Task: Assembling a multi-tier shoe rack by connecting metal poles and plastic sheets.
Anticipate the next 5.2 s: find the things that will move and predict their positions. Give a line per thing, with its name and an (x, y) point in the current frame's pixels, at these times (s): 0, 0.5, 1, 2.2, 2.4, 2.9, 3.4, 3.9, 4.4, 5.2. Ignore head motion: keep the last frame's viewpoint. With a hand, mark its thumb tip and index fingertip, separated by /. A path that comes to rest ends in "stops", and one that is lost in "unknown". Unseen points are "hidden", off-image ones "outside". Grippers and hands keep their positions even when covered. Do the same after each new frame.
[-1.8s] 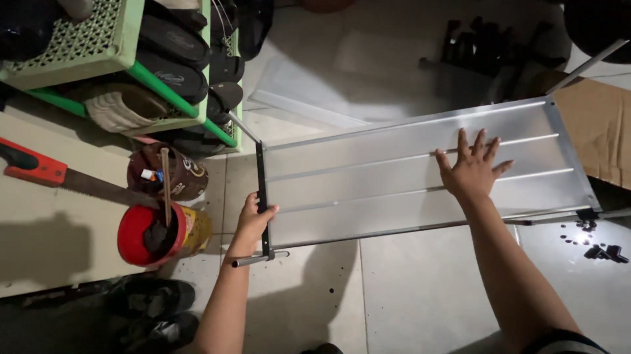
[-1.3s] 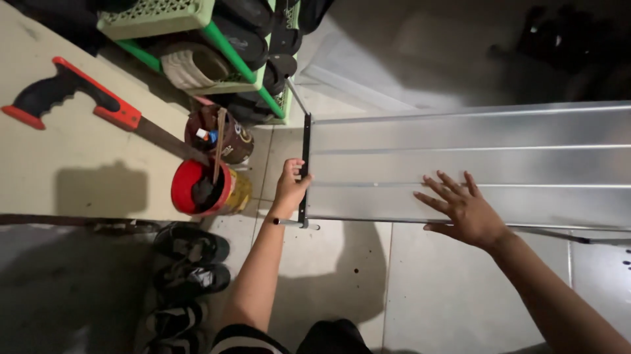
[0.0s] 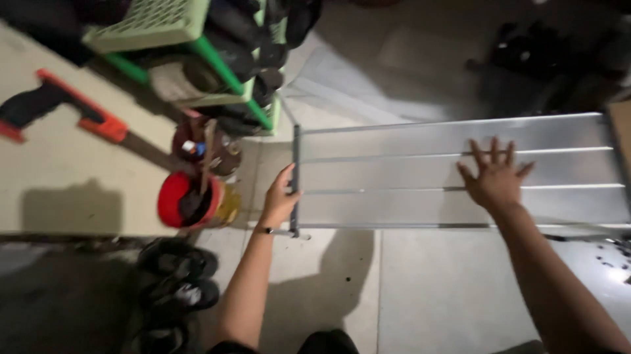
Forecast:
shoe rack shelf with metal poles: (454, 175) (449, 181) (453, 175) (452, 170) (441, 169) (447, 169) (450, 174) (454, 174) (443, 170) (445, 170)
right hand: (458, 164)/(472, 138) (460, 163)/(475, 137) (451, 236)/(443, 184) (457, 212)/(454, 185) (456, 207)/(454, 176) stops

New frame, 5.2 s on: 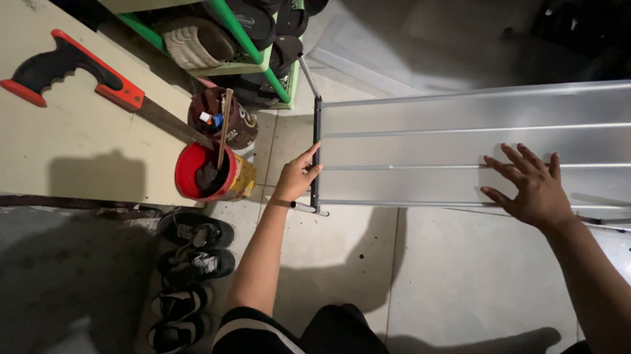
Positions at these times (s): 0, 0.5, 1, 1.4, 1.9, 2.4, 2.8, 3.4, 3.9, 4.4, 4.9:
shoe rack shelf with metal poles: (473, 150) (467, 169) stops
left hand: (323, 168)/(319, 141) (326, 94)/(327, 67) outside outside outside outside outside outside outside outside outside
right hand: (484, 192)/(487, 159) (510, 156)/(520, 118) outside outside outside outside outside outside outside outside outside

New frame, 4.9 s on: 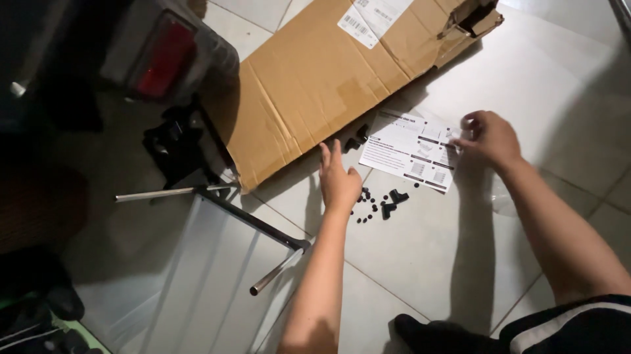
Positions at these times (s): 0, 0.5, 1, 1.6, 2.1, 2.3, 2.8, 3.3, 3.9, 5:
long cardboard box: (345, 74) (327, 55) stops
printed instruction sheet: (411, 149) (395, 152) (361, 163) (333, 165) (306, 215) hidden hidden hidden hidden hidden
left hand: (351, 168)/(336, 140) (359, 167)/(333, 134) (317, 171)/(298, 146) (265, 202)/(215, 181) (164, 296)/(145, 291) (171, 307)/(158, 304) (162, 317)/(166, 314) (154, 296)/(148, 290) (212, 248)/(202, 239) (220, 237)/(210, 228)
right hand: (457, 141)/(468, 121) (441, 123)/(444, 120) (425, 122)/(417, 115) (403, 109)/(407, 96) unknown

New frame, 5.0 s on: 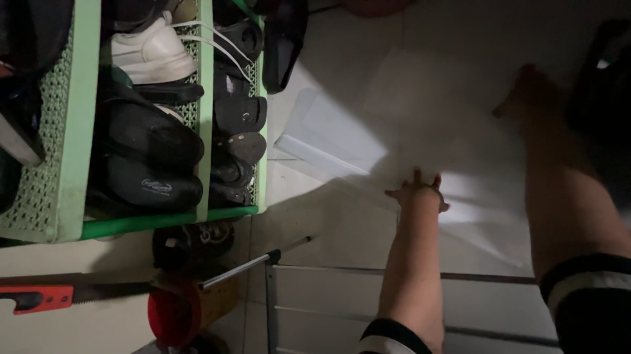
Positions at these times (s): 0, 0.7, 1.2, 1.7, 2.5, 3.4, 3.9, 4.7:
translucent plastic side panel: hidden hidden (465, 132) (362, 177) (204, 256) (492, 186) (553, 167) outside
translucent plastic side panel: hidden hidden (592, 176) (535, 153) (470, 290) (440, 324) stops
translucent plastic side panel: hidden hidden (429, 144) (363, 190) (238, 280) (336, 267) (286, 299) (415, 173)
left hand: (451, 207)/(437, 174) (432, 180)/(417, 164) (371, 156)/(388, 153) (374, 185)/(344, 173) (160, 272)/(178, 259) (245, 242)/(289, 209) (206, 264)/(214, 244) (362, 169)/(356, 147)
right hand: (493, 117)/(519, 88) (576, 82)/(584, 59) outside outside (558, 240)/(545, 211) (533, 200)/(523, 195) (579, 191)/(589, 162) outside

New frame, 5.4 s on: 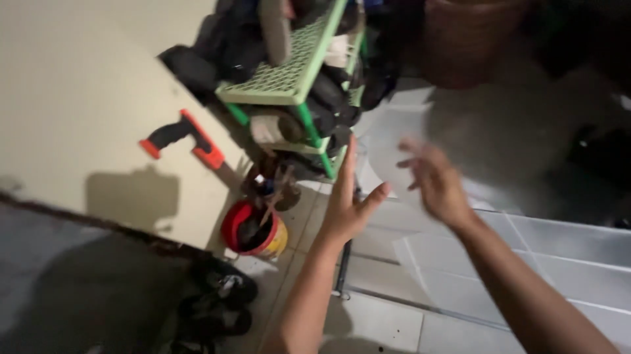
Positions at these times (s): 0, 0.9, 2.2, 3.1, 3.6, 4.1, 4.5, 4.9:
translucent plastic side panel: (394, 162) (338, 172) (349, 174) (343, 178) (447, 161) outside outside outside
left hand: (392, 191)/(354, 139) (307, 167)/(322, 152) (296, 174)/(305, 168) (291, 174)/(279, 158) (401, 130)/(397, 108) outside outside outside
right hand: (412, 172)/(404, 145) (369, 149)/(381, 112) (398, 154)/(420, 116) (415, 156)/(416, 129) (538, 162)/(556, 137) outside outside outside

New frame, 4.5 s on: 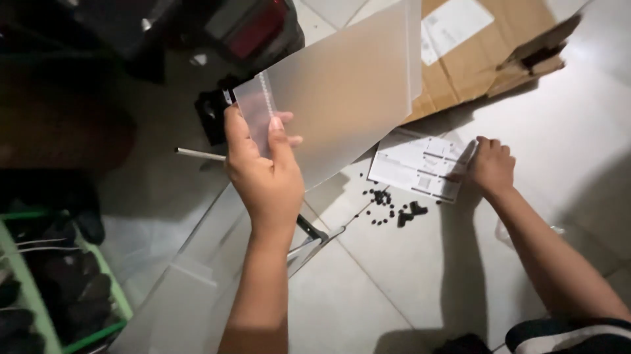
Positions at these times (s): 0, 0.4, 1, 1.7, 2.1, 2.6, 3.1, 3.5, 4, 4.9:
printed instruction sheet: (419, 165) (420, 171) (361, 185) (334, 198) (333, 199) (429, 147) (424, 232) hidden hidden hidden
translucent plastic side panel: (330, 98) (310, 105) (274, 139) (285, 136) (279, 138) (255, 152) (208, 268) outside outside outside
left hand: (273, 121)/(262, 102) (263, 131)/(248, 109) (246, 176)/(263, 167) (251, 181)/(259, 184) (249, 179)/(258, 180) (231, 184)/(174, 154) (127, 288)/(100, 257) outside outside outside
right hand: (454, 174)/(478, 143) (460, 165)/(462, 157) (427, 139)/(424, 109) (432, 145)/(420, 160) (435, 148)/(427, 169) (461, 116)/(464, 110) (280, 226)/(230, 194) outside/(80, 344) outside outside

